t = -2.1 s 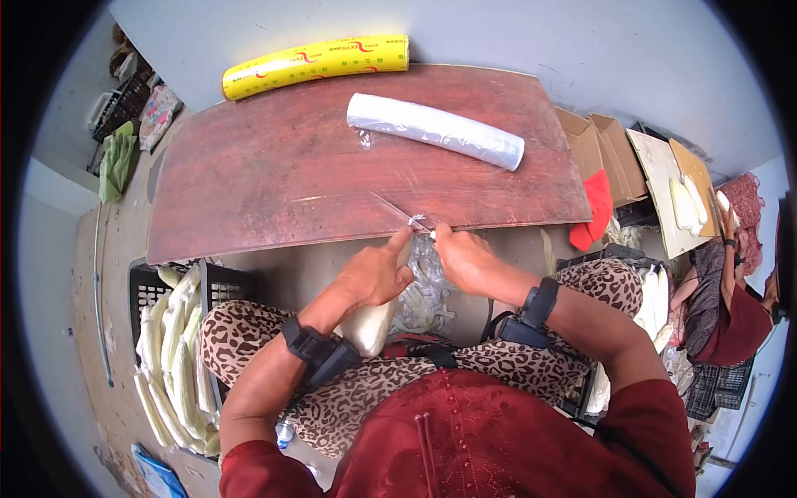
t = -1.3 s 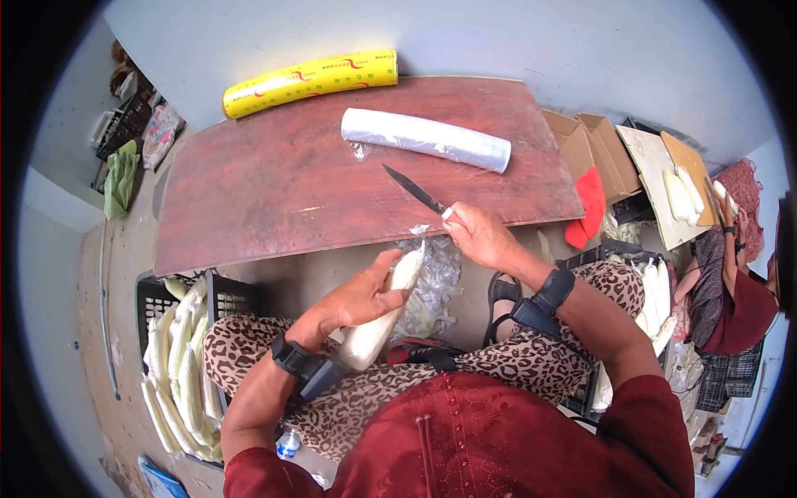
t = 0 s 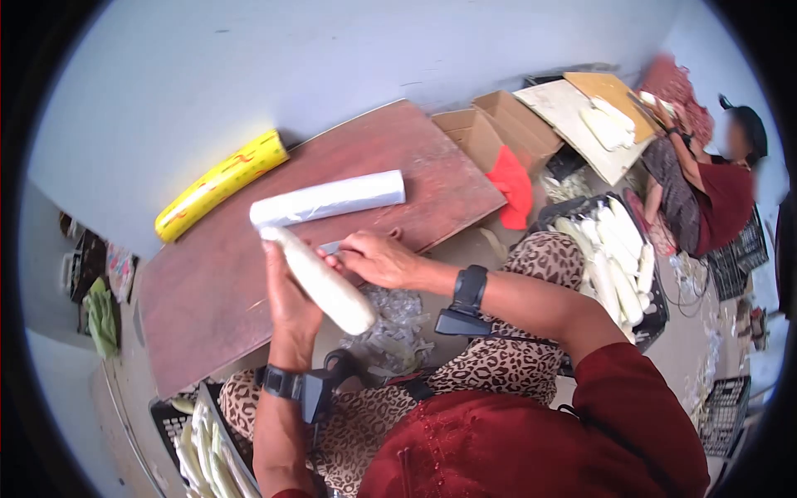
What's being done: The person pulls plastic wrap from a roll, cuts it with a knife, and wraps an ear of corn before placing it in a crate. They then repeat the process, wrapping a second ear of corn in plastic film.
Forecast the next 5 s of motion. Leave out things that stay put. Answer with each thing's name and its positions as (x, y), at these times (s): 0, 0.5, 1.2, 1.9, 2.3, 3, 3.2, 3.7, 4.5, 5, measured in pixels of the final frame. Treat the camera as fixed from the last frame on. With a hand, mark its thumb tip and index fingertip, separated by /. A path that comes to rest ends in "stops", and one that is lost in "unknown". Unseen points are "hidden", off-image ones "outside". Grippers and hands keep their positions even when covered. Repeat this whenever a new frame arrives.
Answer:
pale ear of corn: (320, 281) (350, 255) (658, 234) hidden hidden hidden hidden hidden hidden hidden
pale ear of corn: (598, 129) (598, 129) (598, 129) (598, 129) (598, 129) (598, 129) (597, 124) (600, 128) (577, 52) (456, 116)
left hand: (265, 242)/(307, 241) (291, 224)/(341, 206) (355, 257)/(363, 261) (338, 308)/(330, 300) (319, 303)/(312, 296) (277, 243)/(277, 252) (278, 244)/(278, 253) (285, 252)/(283, 253) (276, 254)/(280, 250) (270, 245)/(274, 249)
right hand: (341, 256)/(346, 255) (369, 282)/(348, 266) (654, 258)/(664, 252) (611, 227)/(614, 217) (492, 211)/(481, 195) (603, 150)/(614, 140) (603, 143)/(616, 134) (601, 142)/(614, 143) (616, 71)/(603, 62) (445, 60)/(403, 85)

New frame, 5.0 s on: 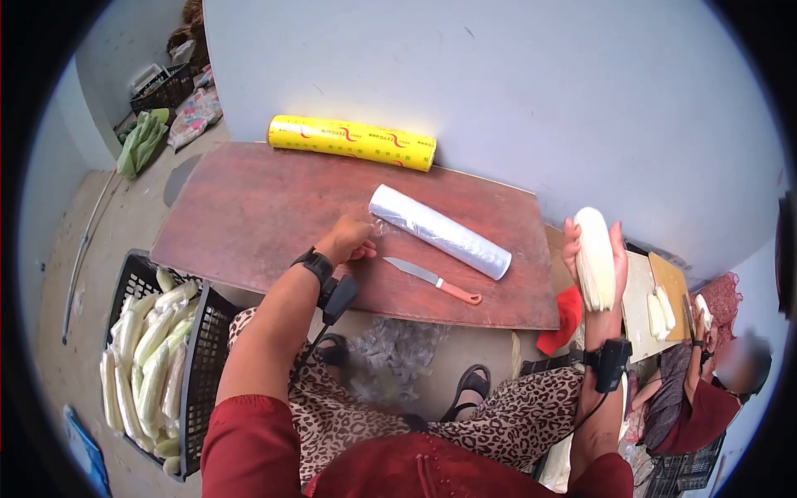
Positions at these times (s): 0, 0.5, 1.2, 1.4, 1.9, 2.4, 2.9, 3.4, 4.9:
clear plastic wrap roll: (440, 230) (440, 230) (440, 230) (440, 230) (440, 230) (432, 227) (433, 219) (434, 219) (442, 209)
pale ear of corn: (595, 259) (542, 250) (522, 241) (518, 251) (514, 285) (510, 268) (514, 268) (505, 269) (521, 226)
left hand: (373, 229)/(371, 234) (379, 232)/(380, 232) (358, 234)/(359, 236) (358, 235)/(359, 238) (357, 235)/(359, 238) (357, 237)/(358, 240) (358, 236)/(358, 241) (357, 236)/(358, 241) (374, 176)/(376, 177)
right hand: (620, 221)/(585, 214) (565, 224)/(542, 217) (528, 222)/(520, 217) (525, 232)/(511, 229) (513, 270)/(504, 262) (507, 254)/(503, 247) (514, 253)/(507, 246) (510, 256)/(499, 245) (529, 212)/(515, 203)

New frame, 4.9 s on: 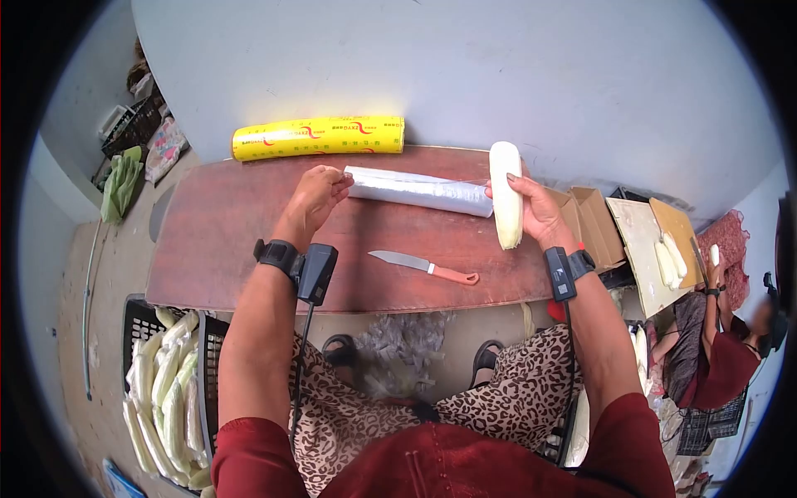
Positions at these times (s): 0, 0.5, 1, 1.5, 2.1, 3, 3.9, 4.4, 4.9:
clear plastic wrap roll: (420, 190) (420, 167) (417, 170) (420, 179) (418, 203) stops
pale ear of corn: (507, 194) (507, 135) (518, 119) (534, 236) (497, 311) (444, 331) (406, 281) stops
left hand: (340, 171)/(343, 172) (342, 131)/(342, 129) (337, 110)/(336, 108) (334, 188)/(335, 191) (338, 293)/(338, 300) (336, 305)/(337, 311) (336, 305)/(335, 311) (332, 293)/(334, 296) (333, 278)/(336, 282)
right hand: (511, 179)/(496, 172) (504, 117)/(496, 119) (518, 100)/(507, 101) (536, 231)/(522, 206) (489, 326)/(482, 294) (456, 353)/(429, 309) (406, 300)/(401, 264) (413, 324)/(409, 269) (420, 300)/(412, 267)

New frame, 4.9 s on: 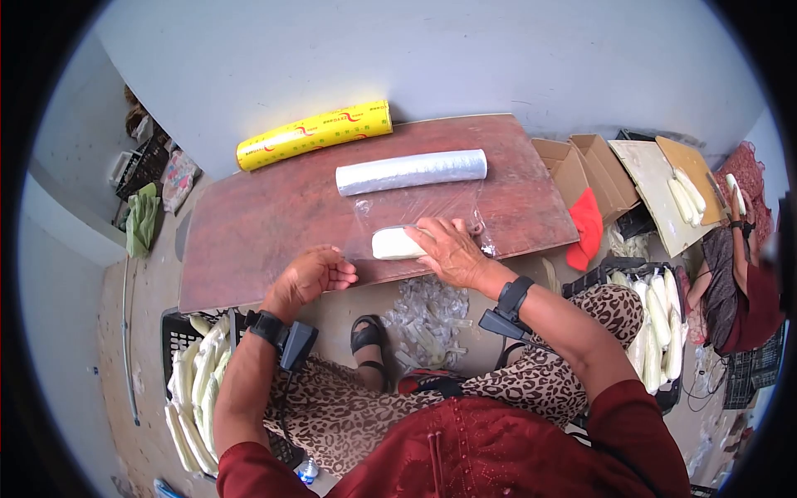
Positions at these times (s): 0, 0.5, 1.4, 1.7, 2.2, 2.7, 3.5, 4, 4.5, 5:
pale ear of corn: (410, 242) (411, 240) (433, 239) (432, 239) (431, 237) (429, 235) (417, 240) stops
left hand: (339, 252)/(342, 256) (323, 232)/(327, 236) (400, 253)/(400, 228) (398, 252)/(399, 225) (397, 251)/(398, 226) (395, 248)/(399, 224) (394, 244)/(396, 226) (358, 236)/(350, 229) (417, 269)/(417, 228) (414, 264)/(405, 235)
right hand: (425, 261)/(410, 230) (430, 255)/(416, 227) (477, 232)/(470, 201) (483, 277)/(472, 245) (480, 226)/(483, 228) (490, 216)/(495, 217) (439, 257)/(432, 230) (438, 258)/(432, 234) stops

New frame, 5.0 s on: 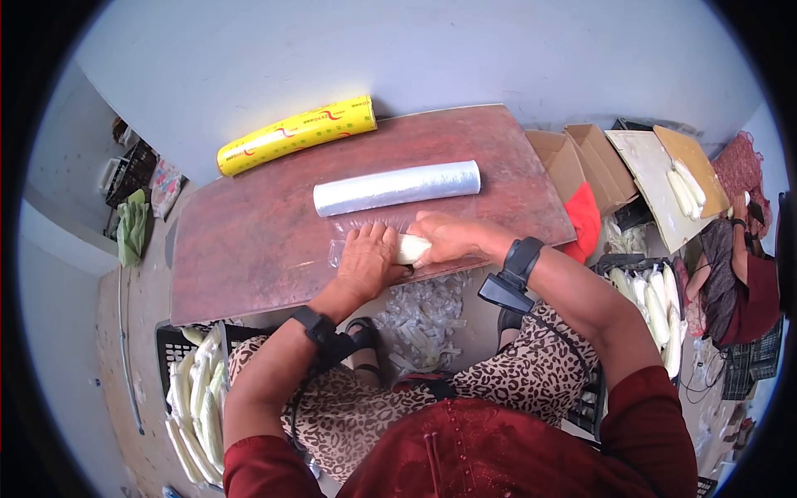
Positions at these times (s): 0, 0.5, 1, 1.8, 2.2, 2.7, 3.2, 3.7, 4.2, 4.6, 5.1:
pale ear of corn: (405, 249) (415, 250) (412, 246) (399, 240) (399, 238) (398, 232) (396, 238) (390, 235) (396, 226) stops
left hand: (402, 271)/(391, 242) (400, 271)/(388, 239) (402, 273)/(386, 234) (378, 274)/(365, 235) (384, 257)/(378, 214) (389, 258)/(381, 222) (379, 263)/(366, 231) (313, 251)/(307, 233) (393, 253)/(385, 214) (385, 249)/(381, 220) (386, 249)/(384, 220)
right hand: (420, 265)/(418, 244) (424, 201)/(419, 170) (416, 175)/(421, 157) (423, 258)/(417, 230) (427, 257)/(414, 228) (425, 250)/(416, 218) (420, 253)/(419, 227) (422, 247)/(420, 225) (423, 241)/(417, 216) (423, 240)/(416, 219) (425, 204)/(414, 174)

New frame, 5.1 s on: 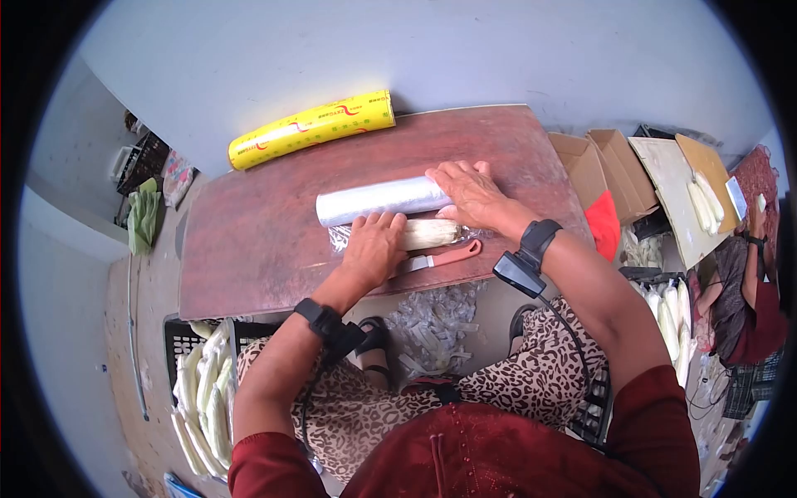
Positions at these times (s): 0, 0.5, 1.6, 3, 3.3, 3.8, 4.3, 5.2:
knife with orange handle: (426, 261) (426, 261) (423, 263) (426, 182) (403, 194) (383, 211) (382, 209) (570, 194)
clear plastic wrap roll: (401, 197) (399, 178) stops
left hand: (402, 255)/(401, 226) (399, 253)/(398, 223) (396, 254)/(395, 218) (393, 248)/(392, 215) (385, 246)/(382, 217) (384, 254)/(385, 217) (383, 251)/(389, 215) (388, 250)/(386, 208)
right hand: (444, 209)/(434, 178) (440, 170)/(443, 148) (448, 262)/(450, 258) (454, 187)/(460, 182) (429, 195)/(429, 188) (409, 210)/(409, 207) (403, 206)/(403, 204) (590, 200)/(584, 195)

